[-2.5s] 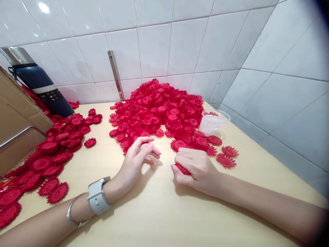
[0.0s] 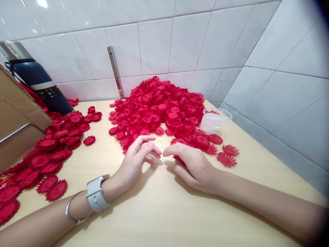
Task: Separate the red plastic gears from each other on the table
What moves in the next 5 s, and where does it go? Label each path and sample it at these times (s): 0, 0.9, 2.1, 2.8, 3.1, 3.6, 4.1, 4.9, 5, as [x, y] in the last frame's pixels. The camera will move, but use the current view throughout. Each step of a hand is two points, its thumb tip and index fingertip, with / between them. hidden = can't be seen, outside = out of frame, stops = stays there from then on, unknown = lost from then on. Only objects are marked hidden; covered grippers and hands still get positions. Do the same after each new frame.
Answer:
stack of red plastic gears: [179, 160] [180, 157] [165, 150] [165, 150] [165, 150] [165, 151] [165, 151] [166, 151] [165, 155]
left hand: [154, 142]/[157, 140] [163, 151]/[160, 143] [166, 155]/[168, 143] [165, 155]/[167, 144] [165, 154]/[167, 143] [166, 154]/[167, 144] [166, 155]/[167, 144] [170, 160]/[170, 145] [172, 165]/[172, 147]
right hand: [176, 161]/[166, 159] [175, 164]/[171, 152] [168, 152]/[170, 154] [169, 152]/[168, 156] [168, 154]/[168, 155] [169, 154]/[169, 155] [168, 154]/[168, 156] [170, 161]/[172, 164] [171, 163]/[174, 166]

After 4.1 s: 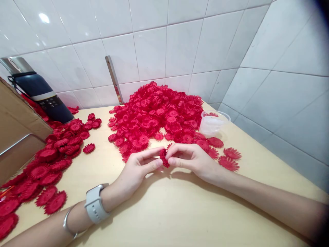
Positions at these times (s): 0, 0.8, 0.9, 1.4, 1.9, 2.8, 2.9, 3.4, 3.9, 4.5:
stack of red plastic gears: [164, 158] [165, 157] [164, 162] [162, 165] [162, 165] [154, 160] [155, 161] [162, 157] [164, 160] [161, 162]
left hand: [165, 162]/[166, 150] [169, 168]/[169, 152] [172, 172]/[171, 154] [156, 168]/[159, 147] [163, 170]/[167, 161] [155, 162]/[159, 156] [157, 164]/[161, 157] [168, 168]/[167, 150] [170, 173]/[166, 155] [155, 161]/[162, 156]
right hand: [167, 161]/[168, 163] [169, 168]/[172, 171] [171, 171]/[174, 174] [176, 166]/[184, 168] [165, 175]/[176, 176] [179, 154]/[189, 162] [174, 158]/[180, 166] [169, 158]/[167, 164] [166, 164]/[166, 166] [173, 171]/[174, 170]

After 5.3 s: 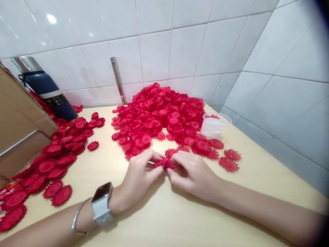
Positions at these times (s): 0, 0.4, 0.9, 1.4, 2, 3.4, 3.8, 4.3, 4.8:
stack of red plastic gears: [164, 164] [165, 164] [168, 168] [170, 168] [173, 173] [174, 163] [170, 164] [171, 165] [172, 168]
left hand: [161, 167]/[165, 165] [164, 168]/[168, 166] [164, 167]/[167, 170] [164, 170]/[165, 171] [171, 179]/[177, 175] [167, 161]/[172, 170] [164, 161]/[169, 166] [166, 164]/[169, 168] [170, 172]/[173, 172]
right hand: [170, 170]/[181, 175] [171, 166]/[180, 178] [177, 160]/[192, 174] [172, 169]/[190, 178] [184, 168]/[192, 183] [178, 165]/[169, 166] [175, 167]/[182, 177] [174, 164]/[181, 177] [172, 171]/[182, 183]

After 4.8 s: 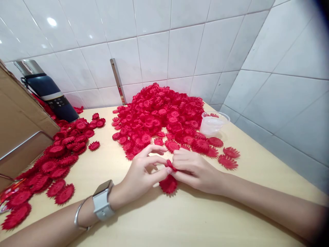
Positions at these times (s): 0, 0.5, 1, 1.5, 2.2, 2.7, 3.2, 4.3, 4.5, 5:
stack of red plastic gears: [171, 166] [169, 169] [161, 157] [170, 163] [171, 161] [168, 166] [154, 151] [169, 154] [169, 154] [168, 158]
left hand: [169, 170]/[172, 170] [167, 167]/[170, 172] [158, 156]/[162, 160] [165, 159]/[166, 155] [170, 166]/[173, 166] [167, 164]/[171, 171] [151, 147]/[154, 146] [167, 160]/[167, 151] [169, 164]/[168, 150] [172, 167]/[169, 157]
right hand: [171, 169]/[181, 181] [174, 170]/[182, 182] [182, 144]/[189, 154] [174, 156]/[173, 165] [171, 163]/[183, 177] [170, 170]/[180, 179] [183, 140]/[190, 149] [174, 154]/[181, 160] [173, 156]/[175, 163] [172, 163]/[171, 166]

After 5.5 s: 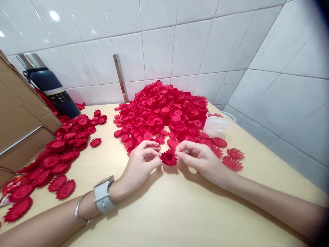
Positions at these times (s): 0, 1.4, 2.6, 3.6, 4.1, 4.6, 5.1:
stack of red plastic gears: [169, 158] [171, 156] [175, 169] [185, 150] [176, 170] [168, 159] [170, 160]
red plastic gear: hidden hidden hidden [169, 177] [172, 175] [174, 172] [182, 194]
left hand: [162, 159]/[165, 163] [158, 158]/[162, 168] [171, 177]/[175, 182] [169, 181]/[160, 186] [170, 165]/[172, 173] [161, 157]/[163, 165] [162, 158]/[166, 162]
right hand: [176, 154]/[178, 159] [181, 151]/[187, 158] [178, 168]/[181, 175] [181, 153]/[181, 158] [183, 161]/[175, 163] [175, 162]/[178, 171] [175, 162]/[178, 171]

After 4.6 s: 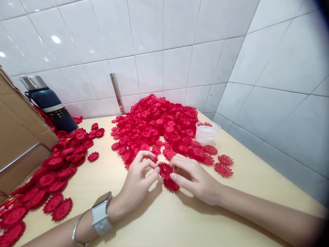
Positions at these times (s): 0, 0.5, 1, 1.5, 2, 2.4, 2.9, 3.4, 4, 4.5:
stack of red plastic gears: [164, 170] [166, 171] [169, 169] [168, 168] [168, 169] [167, 170] [168, 173] [154, 160] [169, 185] [158, 168]
red plastic gear: [171, 183] [179, 205] stops
left hand: [158, 169]/[160, 177] [159, 170]/[162, 173] [164, 174]/[169, 173] [163, 172]/[168, 171] [165, 174]/[168, 173] [166, 175]/[170, 175] [165, 175]/[167, 179] [152, 161]/[150, 169] [165, 178]/[168, 184] [153, 162]/[157, 168]
right hand: [170, 173]/[174, 181] [171, 173]/[174, 181] [170, 168]/[179, 181] [168, 168]/[172, 179] [167, 170]/[171, 178] [167, 174]/[172, 178] [170, 181]/[177, 185] [185, 164]/[196, 167] [173, 164]/[177, 164] [171, 166]/[186, 177]

